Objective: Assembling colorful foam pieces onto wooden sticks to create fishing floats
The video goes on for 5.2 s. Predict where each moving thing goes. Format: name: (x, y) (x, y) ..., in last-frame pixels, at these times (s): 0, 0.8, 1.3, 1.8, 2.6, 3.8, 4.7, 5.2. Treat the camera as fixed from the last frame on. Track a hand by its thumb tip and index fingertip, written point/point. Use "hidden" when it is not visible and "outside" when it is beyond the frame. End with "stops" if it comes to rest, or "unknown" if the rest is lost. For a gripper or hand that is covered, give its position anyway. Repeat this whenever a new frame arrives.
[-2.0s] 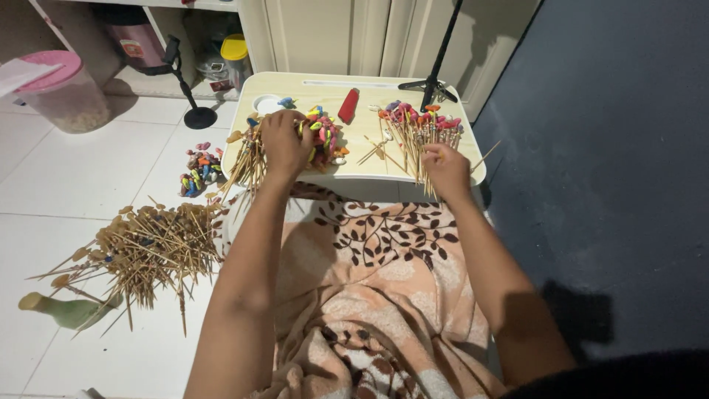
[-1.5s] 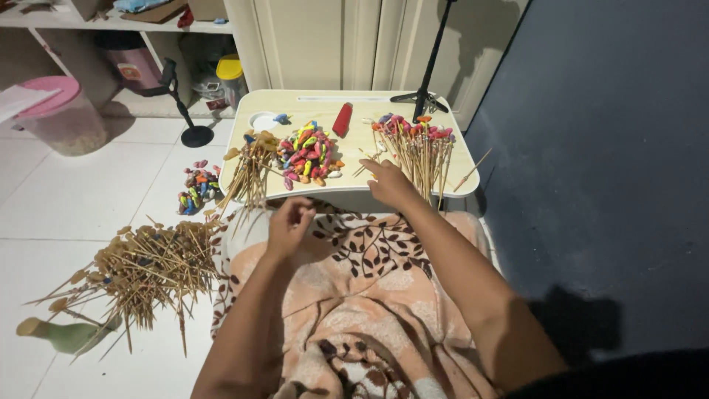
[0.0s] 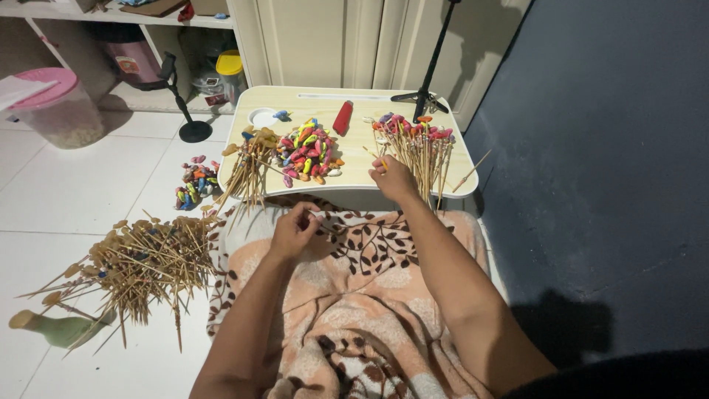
wooden stick: (381, 157) (381, 156) (381, 156) (381, 157) (380, 152) (400, 178) stops
right hand: (371, 175)/(375, 168) (371, 174)/(375, 167) (371, 175)/(375, 167) (371, 174)/(375, 167) (378, 171)/(376, 167) (398, 194)/(396, 182) (404, 195)/(404, 183) (406, 194)/(405, 183)

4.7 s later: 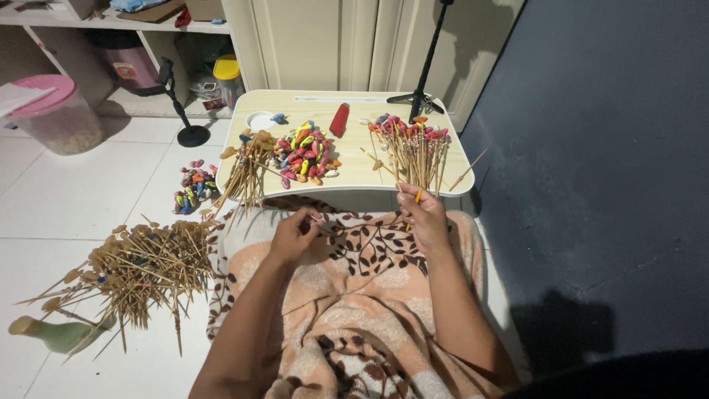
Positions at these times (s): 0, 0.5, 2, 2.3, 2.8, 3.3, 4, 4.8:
white foam piece: (317, 217) (317, 217) (374, 183) (379, 185) (385, 188) stops
wooden stick: (400, 181) (400, 181) (424, 163) (412, 158) (420, 161) stops
thin yellow-orange tool: (415, 204) (418, 206) (449, 180) (437, 189) (414, 205) (413, 206) (413, 204) (411, 200)
left hand: (318, 229)/(319, 219) (319, 228)/(318, 221) (376, 189)/(381, 175) (381, 188)/(386, 175) (390, 195)/(390, 180) stops
right hand: (400, 197)/(399, 185) (402, 196)/(401, 184) (426, 178)/(425, 166) (417, 185)/(417, 168) (396, 196)/(397, 191) stops

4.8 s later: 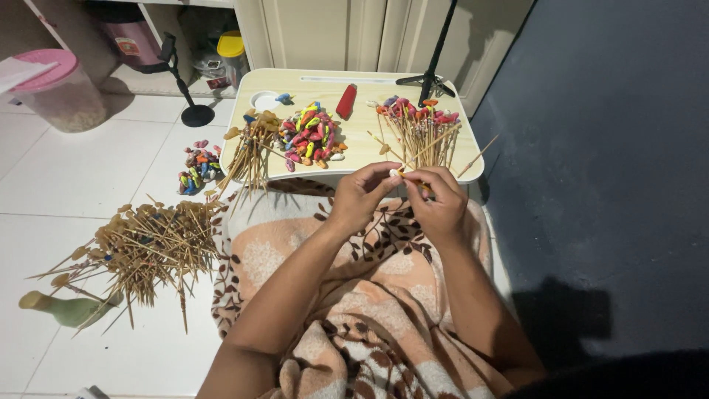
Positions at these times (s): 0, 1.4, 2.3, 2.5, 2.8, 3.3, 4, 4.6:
white foam piece: (394, 173) (392, 180) (392, 187) (392, 185) (395, 188) (397, 185) (400, 173) (401, 182)
wooden stick: (431, 146) (433, 189) (412, 215) (412, 213) (418, 219) (435, 189) (437, 194) (415, 201)
thin yellow-orange tool: (419, 184) (418, 189) (416, 191) (419, 189) (405, 195) hidden hidden hidden
left hand: (401, 181)/(400, 164) (390, 186)/(398, 169) (386, 191)/(400, 181) (386, 189)/(400, 175) (394, 192)/(404, 181) (391, 184)/(398, 178) (403, 184)/(407, 165) (406, 189)/(409, 175)
right hand: (406, 179)/(406, 176) (396, 192)/(399, 183) (405, 190)/(405, 193) (401, 194)/(400, 188) (409, 199)/(406, 207) (403, 186)/(395, 193) (404, 179)/(409, 167) (410, 176)/(402, 176)

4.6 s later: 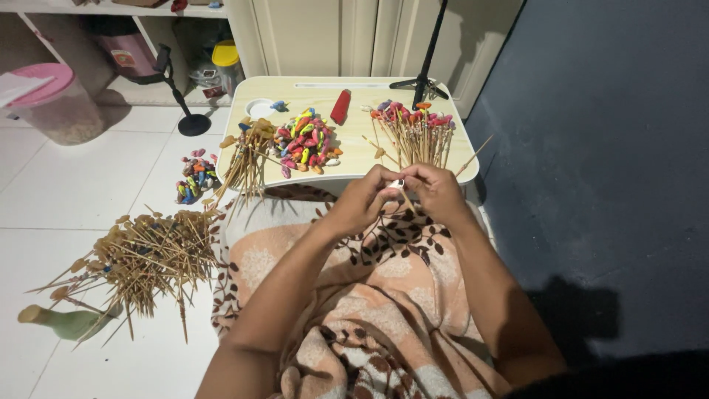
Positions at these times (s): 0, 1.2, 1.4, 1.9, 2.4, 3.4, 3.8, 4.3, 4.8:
white foam piece: (395, 184) hidden hidden hidden (399, 178) (406, 172) (413, 157) stops
wooden stick: (410, 203) hidden hidden (395, 162) (389, 177) (389, 173) (389, 156) hidden hidden
thin yellow-orange tool: hidden hidden hidden hidden (423, 177) (417, 179) (433, 159) stops
left hand: (401, 191)/(403, 177) (402, 171)/(403, 167) (398, 173)/(394, 175) (397, 170)/(392, 172) (398, 185)/(396, 171) (403, 180)/(413, 163) (386, 164)/(390, 157) (244, 128)/(243, 123) (248, 133)/(244, 132)
right hand: (404, 178)/(397, 178) (390, 177)/(406, 181) (389, 180)/(408, 189) (399, 177)/(392, 146) (407, 179)/(406, 170) (412, 174)/(409, 168) (412, 160)/(416, 159) (421, 158)/(424, 152) (418, 158)/(422, 153)

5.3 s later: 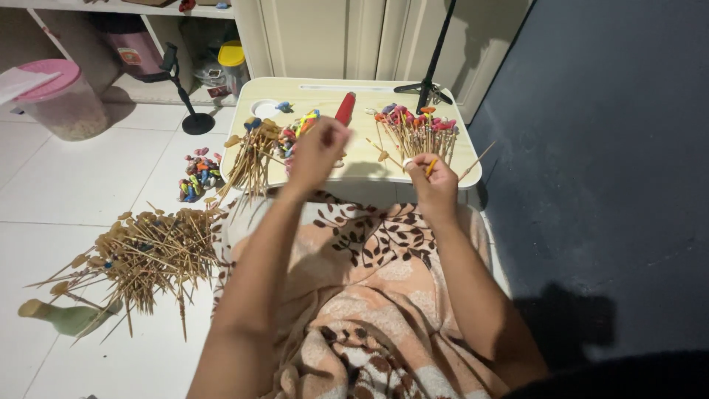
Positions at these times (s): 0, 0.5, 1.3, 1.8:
white foam piece: (408, 163) (390, 169) (398, 160) (398, 167)
thin yellow-orange tool: (431, 168) (415, 178) (421, 167) hidden
left hand: (347, 134)/(347, 132) (396, 179)/(387, 168) (389, 160)/(392, 157) (391, 171)/(395, 166)
right hand: (409, 166)/(414, 161) (390, 173)/(395, 168) (408, 164)/(402, 163) (397, 179)/(400, 173)

